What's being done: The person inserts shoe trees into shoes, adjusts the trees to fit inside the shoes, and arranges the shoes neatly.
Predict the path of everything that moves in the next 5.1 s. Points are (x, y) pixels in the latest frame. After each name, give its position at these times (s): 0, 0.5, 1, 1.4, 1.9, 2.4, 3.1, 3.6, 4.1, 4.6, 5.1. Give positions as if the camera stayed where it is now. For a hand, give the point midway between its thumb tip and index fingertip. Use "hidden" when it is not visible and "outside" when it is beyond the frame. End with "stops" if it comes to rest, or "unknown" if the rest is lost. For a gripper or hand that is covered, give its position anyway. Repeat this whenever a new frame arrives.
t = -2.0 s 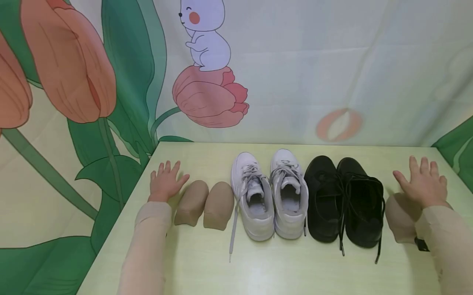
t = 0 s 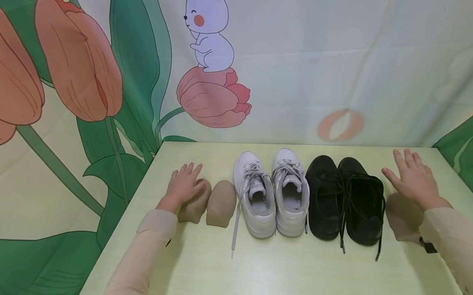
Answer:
left hand: (202, 170) (209, 172) (217, 174) (221, 175) (227, 176) (233, 179) (238, 181) stops
right hand: (367, 157) (361, 158) (354, 158) (347, 157) (340, 157) unknown

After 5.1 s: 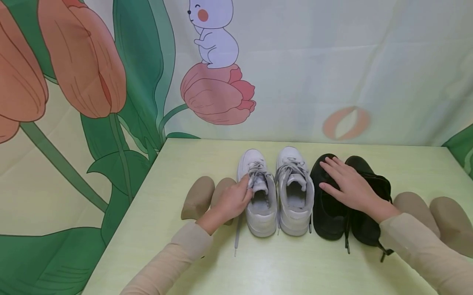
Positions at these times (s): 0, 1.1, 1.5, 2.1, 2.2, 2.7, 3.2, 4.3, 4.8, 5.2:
left hand: (244, 178) (242, 178) (242, 177) (243, 177) (242, 177) (241, 180) (235, 182) (228, 192) (226, 196) unknown
right hand: (306, 171) (303, 172) (300, 172) (294, 172) (293, 173) unknown

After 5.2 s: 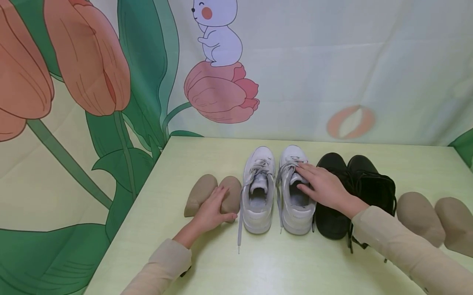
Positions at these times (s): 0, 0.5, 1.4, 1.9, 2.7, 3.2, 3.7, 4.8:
beige shoe tree: (231, 196) (230, 195) (230, 195) (228, 193) (227, 184) (228, 180) (230, 176) (244, 183)

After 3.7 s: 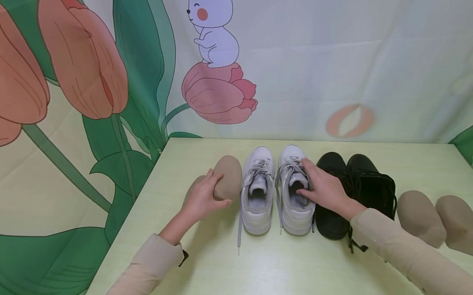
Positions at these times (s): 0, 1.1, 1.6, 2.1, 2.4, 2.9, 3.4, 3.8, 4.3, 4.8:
beige shoe tree: (228, 178) (241, 185) (245, 184) (254, 190) (261, 193) (266, 197) (274, 200) (280, 201) (286, 203) (291, 201)
left hand: (223, 183) (235, 189) (238, 188) (246, 192) (251, 195) (255, 198) (261, 199) (266, 200) (272, 199) (278, 195)

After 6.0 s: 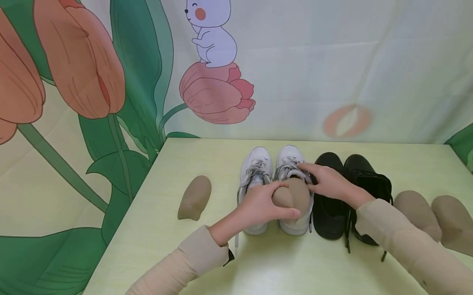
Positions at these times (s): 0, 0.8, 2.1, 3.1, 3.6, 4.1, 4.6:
left hand: (283, 192) (283, 192) (292, 194) (294, 193) (293, 190) (295, 192) (296, 195)

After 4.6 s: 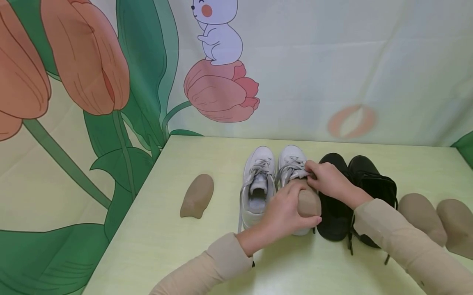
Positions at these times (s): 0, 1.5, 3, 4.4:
left hand: (300, 196) (297, 187) (297, 187) (295, 183)

